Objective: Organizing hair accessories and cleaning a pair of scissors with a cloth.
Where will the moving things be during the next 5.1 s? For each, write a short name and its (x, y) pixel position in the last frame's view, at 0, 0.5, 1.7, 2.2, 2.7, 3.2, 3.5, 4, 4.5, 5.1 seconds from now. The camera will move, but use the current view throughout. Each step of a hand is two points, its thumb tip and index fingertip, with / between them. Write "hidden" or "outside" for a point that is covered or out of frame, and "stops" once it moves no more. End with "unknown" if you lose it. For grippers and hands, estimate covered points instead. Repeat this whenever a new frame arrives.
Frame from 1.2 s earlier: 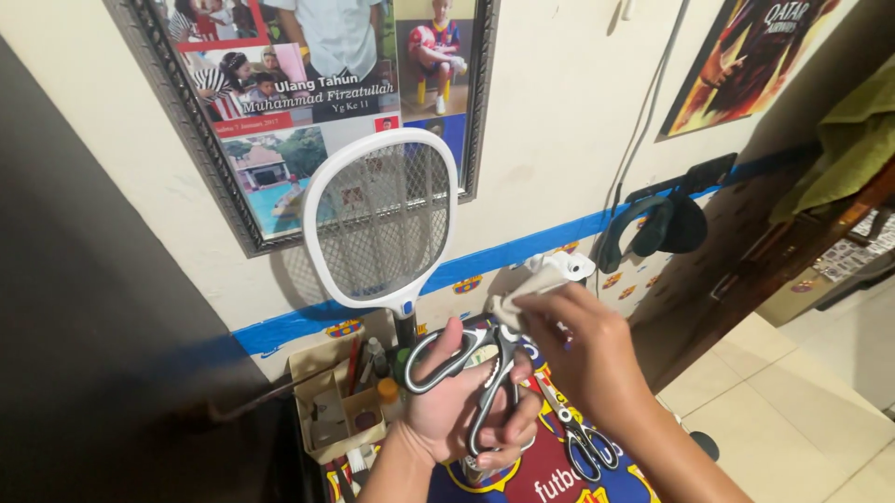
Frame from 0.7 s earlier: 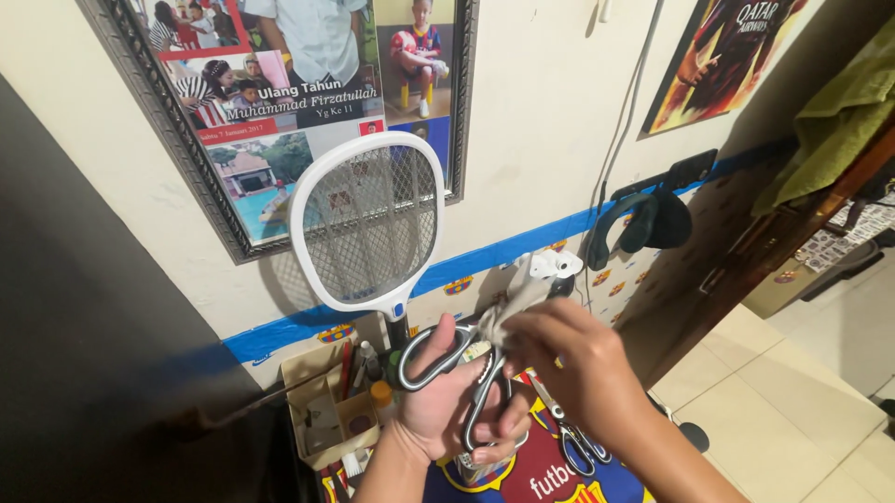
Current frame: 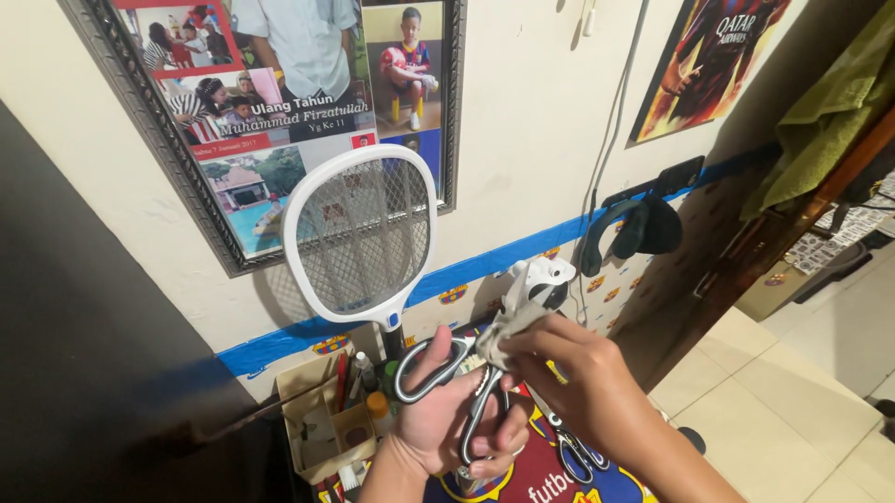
large black and white kitchen scissors: (474, 367) (477, 366) (476, 365) (483, 371) (489, 372) (492, 374) (489, 373) (485, 376) (494, 377) (482, 374)
small off-white cloth: (509, 330) (529, 320) (528, 328) (562, 299) (547, 307) (588, 278) (565, 289) (537, 308) (556, 288) (545, 299)
left hand: (436, 325)/(508, 386) (439, 324)/(506, 386) (428, 328)/(493, 392) (434, 336)/(499, 401) (440, 337)/(501, 406) (443, 339)/(502, 413) (441, 340)/(501, 411) (438, 340)/(499, 412) (445, 341)/(504, 413) (431, 338)/(495, 406)
right hand: (522, 359)/(509, 339) (534, 350)/(525, 329) (553, 339)/(543, 312) (558, 335)/(551, 307) (551, 344)/(533, 316) (589, 312)/(575, 287) (574, 329)/(557, 298) (554, 345)/(534, 315) (551, 331)/(534, 298) (543, 355)/(531, 323)

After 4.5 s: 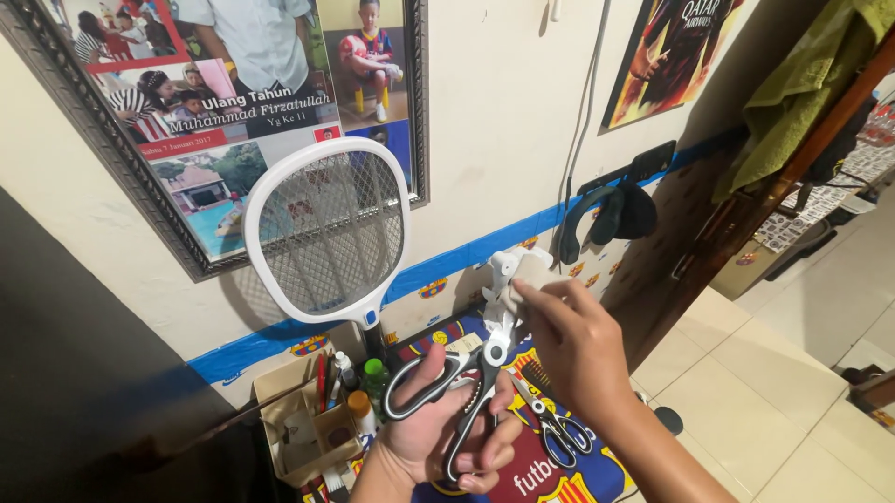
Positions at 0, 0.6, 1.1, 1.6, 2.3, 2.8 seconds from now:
large black and white kitchen scissors: (477, 372) (464, 371) (457, 370) (461, 372) (474, 382) (475, 384)
small off-white cloth: (534, 278) (524, 290) (521, 289) (515, 306) (513, 342) (505, 342)
left hand: (425, 339)/(489, 407) (411, 338)/(480, 401) (404, 337)/(474, 399) (412, 338)/(480, 400) (443, 346)/(487, 422) (443, 344)/(487, 419)
right hand: (532, 321)/(513, 289) (526, 345)/(512, 315) (521, 339)/(510, 308) (518, 351)/(507, 323) (517, 359)/(497, 333) (514, 352)/(503, 335)

